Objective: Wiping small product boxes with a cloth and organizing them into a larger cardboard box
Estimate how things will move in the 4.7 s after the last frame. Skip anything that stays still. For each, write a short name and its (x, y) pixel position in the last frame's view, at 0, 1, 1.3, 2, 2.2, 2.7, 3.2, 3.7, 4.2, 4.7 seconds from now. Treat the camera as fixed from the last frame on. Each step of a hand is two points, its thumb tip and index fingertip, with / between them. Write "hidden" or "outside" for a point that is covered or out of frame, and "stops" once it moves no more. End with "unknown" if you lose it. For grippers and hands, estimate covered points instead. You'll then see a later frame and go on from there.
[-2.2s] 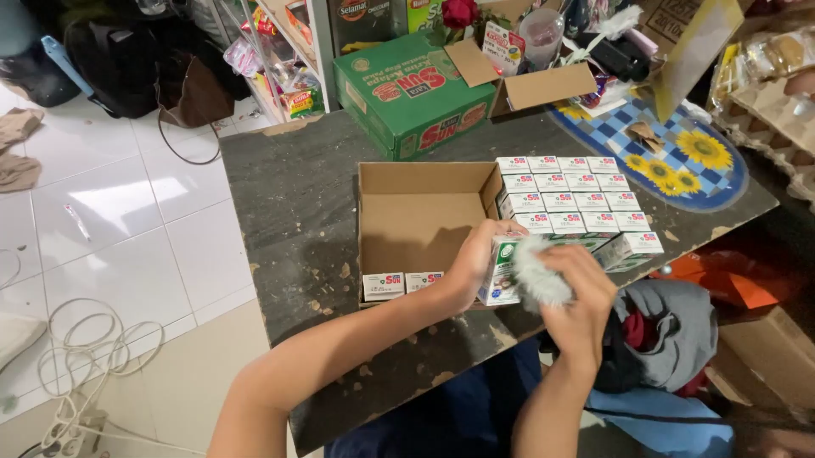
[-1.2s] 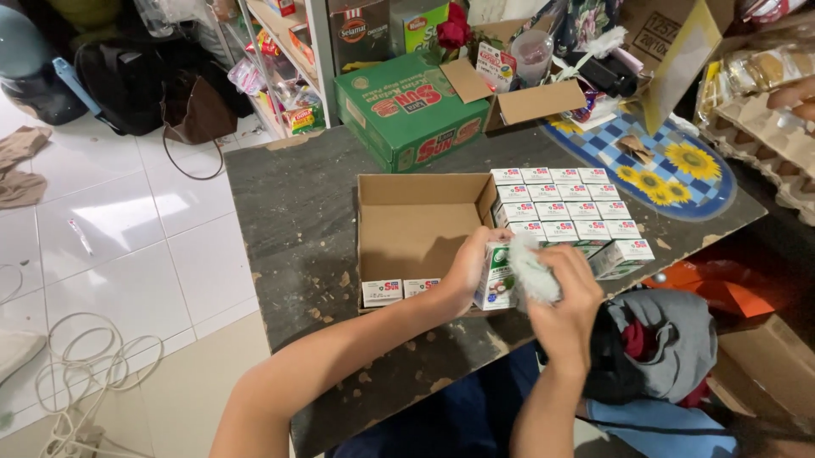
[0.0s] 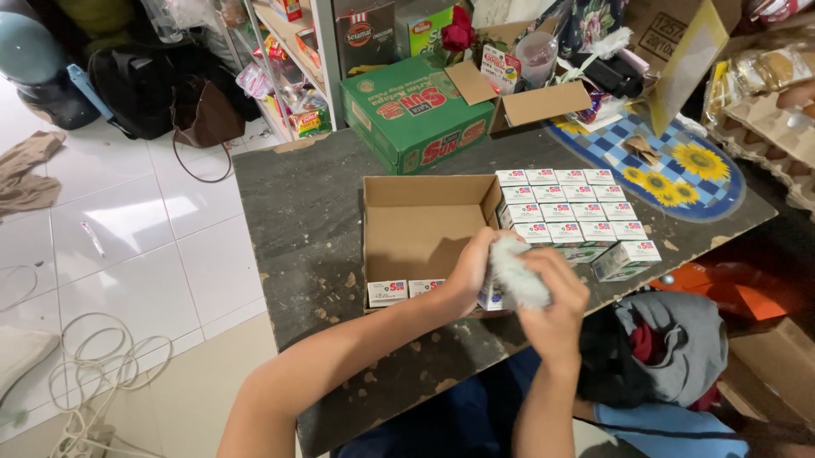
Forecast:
small green and white carton: (492, 282) (499, 275) (494, 278) (509, 270) (492, 279) stops
fluffy pale cloth: (517, 274) (530, 267) (525, 268) (503, 275) (519, 270) (533, 269) (537, 267) (535, 268) stops
right hand: (513, 267)/(514, 271) (535, 262)/(531, 266) (529, 265)/(529, 267) (499, 273)/(501, 277) (521, 268)/(525, 266) (537, 263)/(537, 266) (542, 266)/(542, 266) (541, 263)/(539, 267) (536, 263)/(537, 267) (533, 266)/(536, 268)

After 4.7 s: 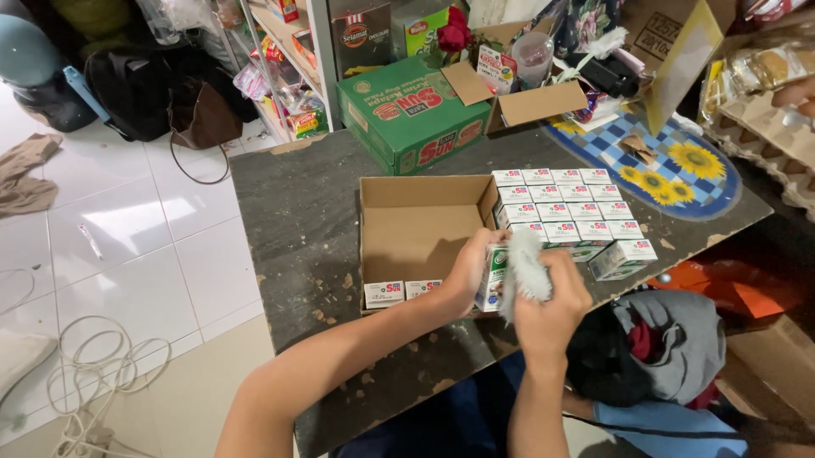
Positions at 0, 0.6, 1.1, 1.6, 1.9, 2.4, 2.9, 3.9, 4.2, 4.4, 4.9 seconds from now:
small green and white carton: (493, 277) (512, 258) (511, 256) (514, 256) (513, 256) (510, 259) (510, 258) (488, 277) (512, 257) (491, 275) (495, 278)
fluffy pale cloth: (525, 268) (488, 279) (498, 279) (503, 281) (497, 278) (489, 283) (491, 281) (519, 276) (496, 283) (526, 274) (530, 270)
right hand: (528, 266)/(531, 268) (488, 272)/(487, 281) (496, 275)/(499, 279) (503, 277)/(506, 277) (498, 277)/(499, 278) (487, 278)/(486, 281) (485, 280)/(489, 282) (525, 272)/(526, 269) (489, 282)/(493, 283) (532, 275)/(533, 269) (538, 267)/(539, 263)

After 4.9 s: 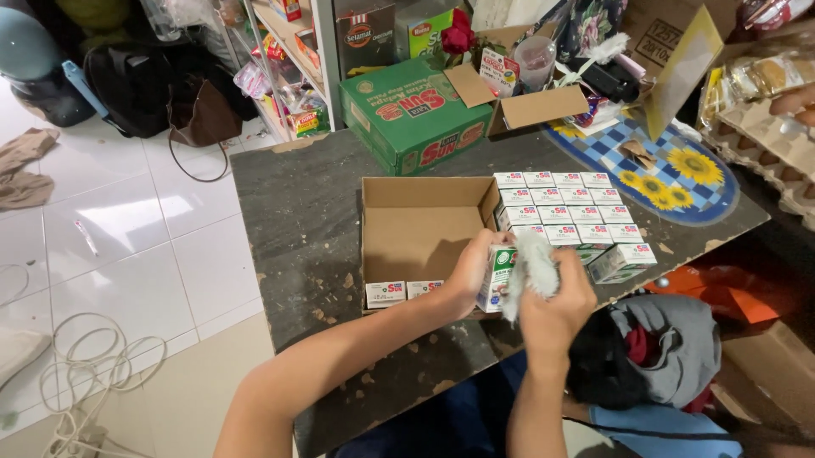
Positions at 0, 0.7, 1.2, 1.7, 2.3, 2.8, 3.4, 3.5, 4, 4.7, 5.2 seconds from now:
small green and white carton: (497, 277) (507, 265) (500, 274) (497, 277) (507, 261) (505, 263) (498, 276) (496, 275) (504, 263) (500, 274) (497, 277)
fluffy pale cloth: (532, 270) (510, 290) (518, 293) (527, 289) (498, 294) (500, 298) (526, 295) (514, 291) (500, 299) (521, 307) (523, 298)
right hand: (540, 267)/(542, 263) (509, 293)/(502, 283) (532, 310)/(519, 287) (542, 305)/(528, 284) (505, 300)/(495, 282) (515, 306)/(489, 292) (521, 294)/(514, 288) (533, 304)/(509, 278) (502, 296)/(488, 288) (517, 301)/(507, 302) (530, 296)/(511, 287)

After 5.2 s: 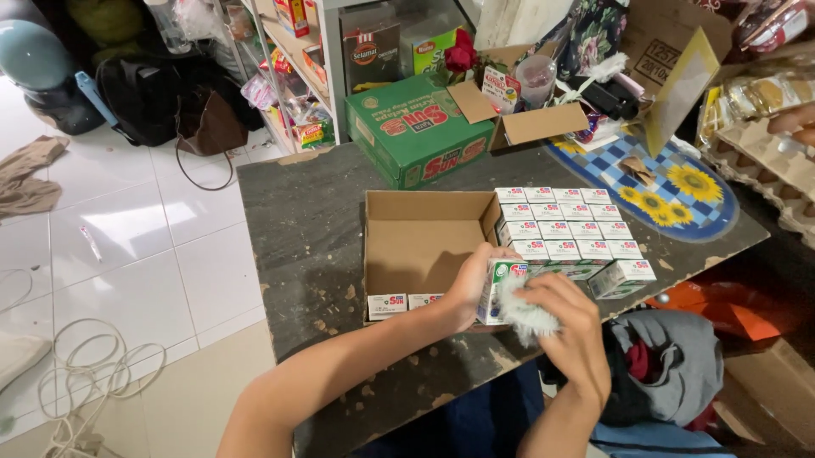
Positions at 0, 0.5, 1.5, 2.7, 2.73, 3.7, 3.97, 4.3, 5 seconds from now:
small green and white carton: (500, 289) (499, 285) (506, 273) (501, 282) (501, 282) (505, 273) (501, 283) (506, 278) (505, 274)
fluffy pale cloth: (526, 310) (517, 306) (495, 313) (522, 306) (516, 306) (499, 315) (527, 312) (511, 328) (509, 317)
right hand: (534, 308)/(514, 300) (527, 312)/(507, 291) (506, 309)/(486, 302) (526, 309)/(511, 296) (519, 309)/(505, 299) (503, 315)/(487, 310) (514, 310)/(511, 306) (503, 323)/(494, 323) (507, 311)/(497, 309)

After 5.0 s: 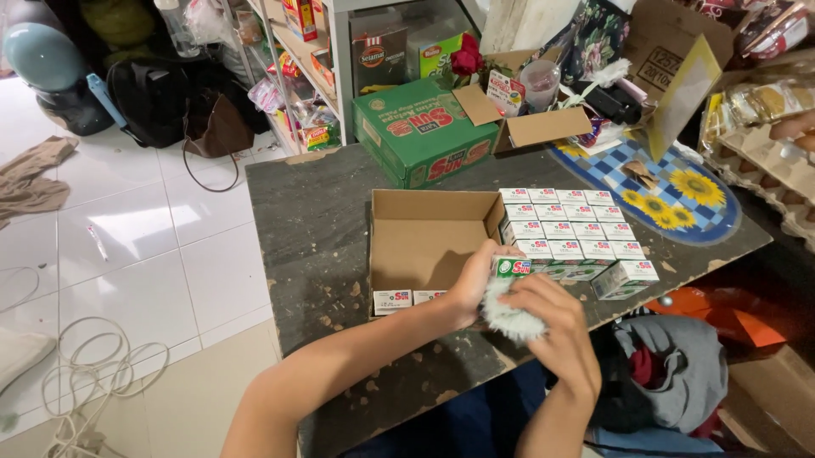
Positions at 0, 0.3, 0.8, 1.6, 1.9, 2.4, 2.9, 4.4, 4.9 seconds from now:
small green and white carton: (508, 274) (504, 281) (506, 279) (507, 270) (507, 272) (509, 277) (509, 279) (503, 291) (505, 291)
fluffy pale cloth: (512, 314) (528, 314) (523, 315) (509, 307) (512, 308) (510, 325) (519, 325) (537, 287) (539, 289)
right hand: (510, 309)/(500, 306) (517, 308)/(517, 307) (537, 312)/(512, 309) (500, 303)/(497, 303) (512, 305)/(501, 296) (509, 310)/(491, 316) (504, 318)/(502, 321) (535, 288)/(531, 280) (549, 291)/(534, 271)

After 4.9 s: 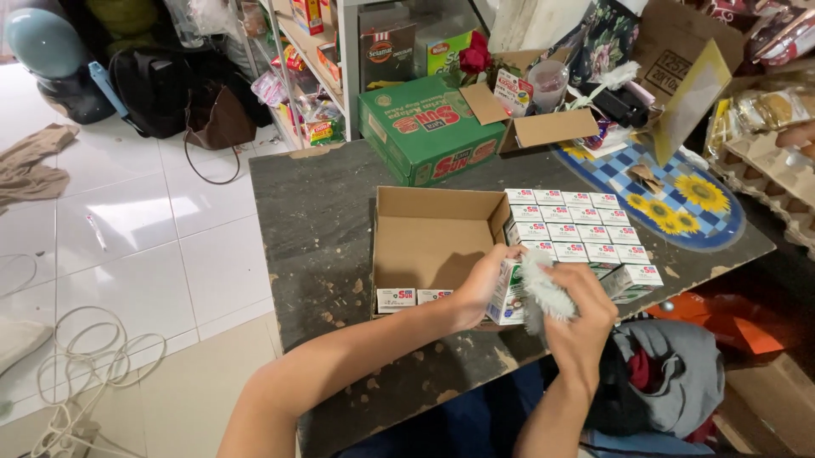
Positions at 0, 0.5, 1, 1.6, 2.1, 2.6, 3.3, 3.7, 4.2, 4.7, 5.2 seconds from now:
fluffy pale cloth: (544, 290) (538, 291) (532, 325) (534, 324) (535, 302) (542, 290) (514, 300) (513, 294) (514, 296) (526, 299) (541, 297)
right hand: (554, 292)/(540, 272) (539, 290)/(532, 280) (530, 328)/(518, 320) (515, 334)/(515, 315) (525, 300)/(524, 288) (549, 294)/(536, 276) (513, 301)/(506, 288) (513, 290)/(505, 285) (514, 301)/(503, 287) (516, 303)/(512, 294) (537, 286)/(536, 285)

